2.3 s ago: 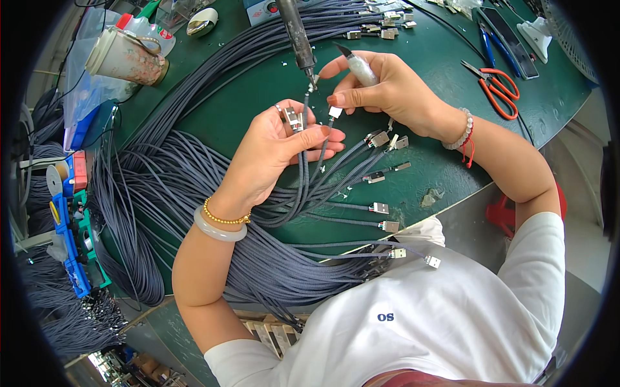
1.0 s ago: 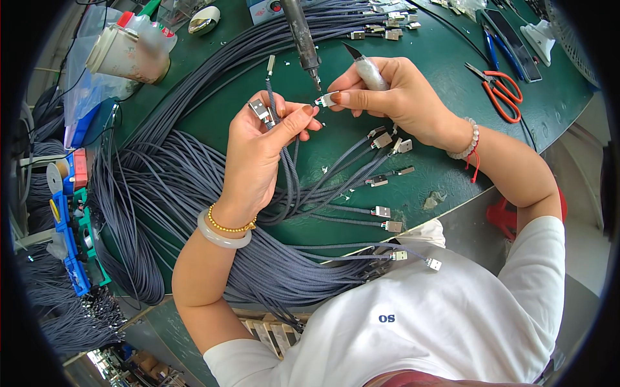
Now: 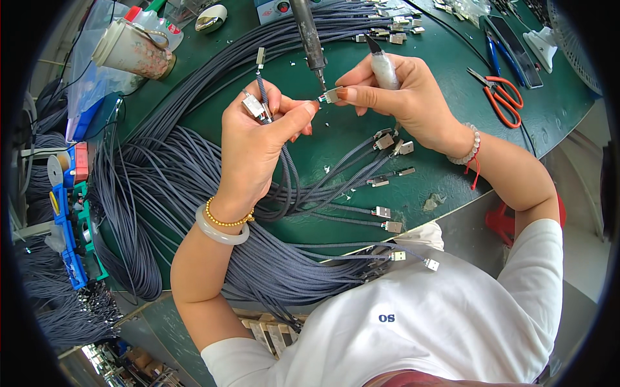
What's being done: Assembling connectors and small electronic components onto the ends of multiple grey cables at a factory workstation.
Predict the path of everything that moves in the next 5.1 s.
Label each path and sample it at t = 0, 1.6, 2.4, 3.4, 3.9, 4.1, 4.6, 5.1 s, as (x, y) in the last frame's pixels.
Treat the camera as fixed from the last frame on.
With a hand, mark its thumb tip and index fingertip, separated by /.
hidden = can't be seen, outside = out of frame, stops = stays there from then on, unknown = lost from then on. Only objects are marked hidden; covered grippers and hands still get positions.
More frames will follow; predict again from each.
craft knife with white wrapped handle: (383, 68) (371, 70) (388, 46) hidden hidden hidden (350, 63) (361, 67)
grey cable with USB plug: (322, 99) (311, 101) (296, 139) hidden hidden (78, 269) (279, 104) (289, 100)
pair of grey cables with USB plugs: (266, 115) (256, 118) (232, 157) hidden hidden (62, 257) (221, 128) (234, 124)
left hand: (313, 107)/(276, 112) (300, 107)/(267, 113) (283, 152)/(245, 156) unknown
right hand: (348, 96)/(343, 89) (337, 96)/(333, 92) (340, 66)/(336, 66) unknown

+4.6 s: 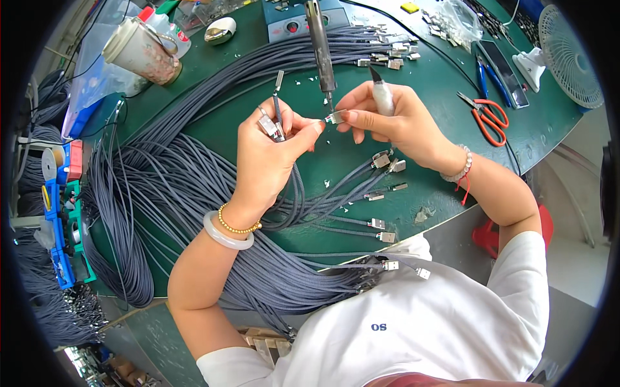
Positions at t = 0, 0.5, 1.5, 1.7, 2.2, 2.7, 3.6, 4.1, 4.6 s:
craft knife with white wrapped handle: (382, 96) (387, 99) (393, 103) (395, 103) (396, 104) (393, 96) (404, 90) (410, 87) (387, 102)
grey cable with USB plug: (327, 120) (333, 118) (340, 119) (340, 120) (346, 120) (352, 117) (368, 111) (374, 108) (375, 127)
pair of grey cables with USB plugs: (278, 134) (286, 131) (292, 132) (294, 133) (304, 132) (321, 137) (345, 135) (352, 132) (358, 139)
left hand: (318, 126)/(285, 131) (324, 123)/(294, 130) (330, 125)/(301, 131) (331, 126)/(303, 132) (338, 126)/(310, 131) (339, 123)/(336, 122) (365, 127)/(362, 124) (367, 127)/(356, 119) (366, 137)/(359, 128)

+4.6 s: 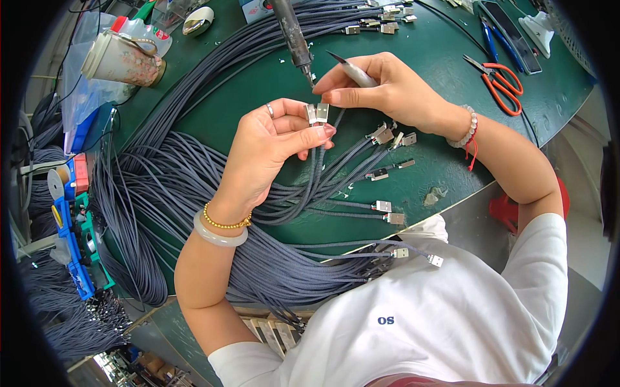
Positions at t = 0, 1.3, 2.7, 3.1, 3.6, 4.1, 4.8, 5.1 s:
craft knife with white wrapped handle: (356, 74) (365, 82) outside (509, 290) (469, 46) outside (377, 22) (382, 65)
grey cable with USB plug: (343, 110) (358, 131) hidden hidden hidden hidden hidden hidden
small bunch of grey USB cables: hidden hidden (129, 254) (129, 254) (178, 148) (243, 136) (248, 147) (265, 147)
left hand: (326, 129)/(320, 115) (331, 135)/(314, 111) outside/(209, 383) (107, 252)/(87, 234) (142, 202)/(130, 164) (175, 207)/(165, 170) (192, 194)/(178, 170) (197, 183)/(182, 170)
right hand: (334, 98)/(327, 91) (338, 106)/(339, 107) outside (423, 349)/(436, 279) (447, 59)/(439, 29) (319, 30)/outside (350, 72)/(389, 55) (373, 118)/(376, 94)

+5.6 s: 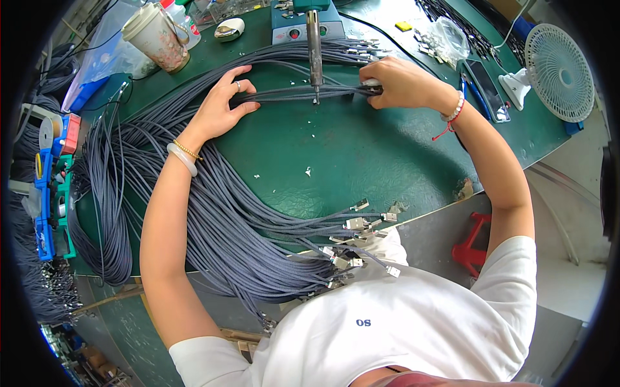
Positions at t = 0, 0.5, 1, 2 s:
craft knife with white wrapped handle: (371, 83) (376, 92) (404, 91) (431, 229)
small bunch of grey USB cables: (302, 94) (306, 107) (335, 209) (361, 229)
left hand: (253, 106)/(247, 96) (251, 108)/(246, 99) (307, 209)/(315, 193) (341, 237)/(342, 226)
right hand: (378, 101)/(367, 84) (359, 109)/(365, 94) (387, 102)/(394, 97) (403, 224)/(394, 201)

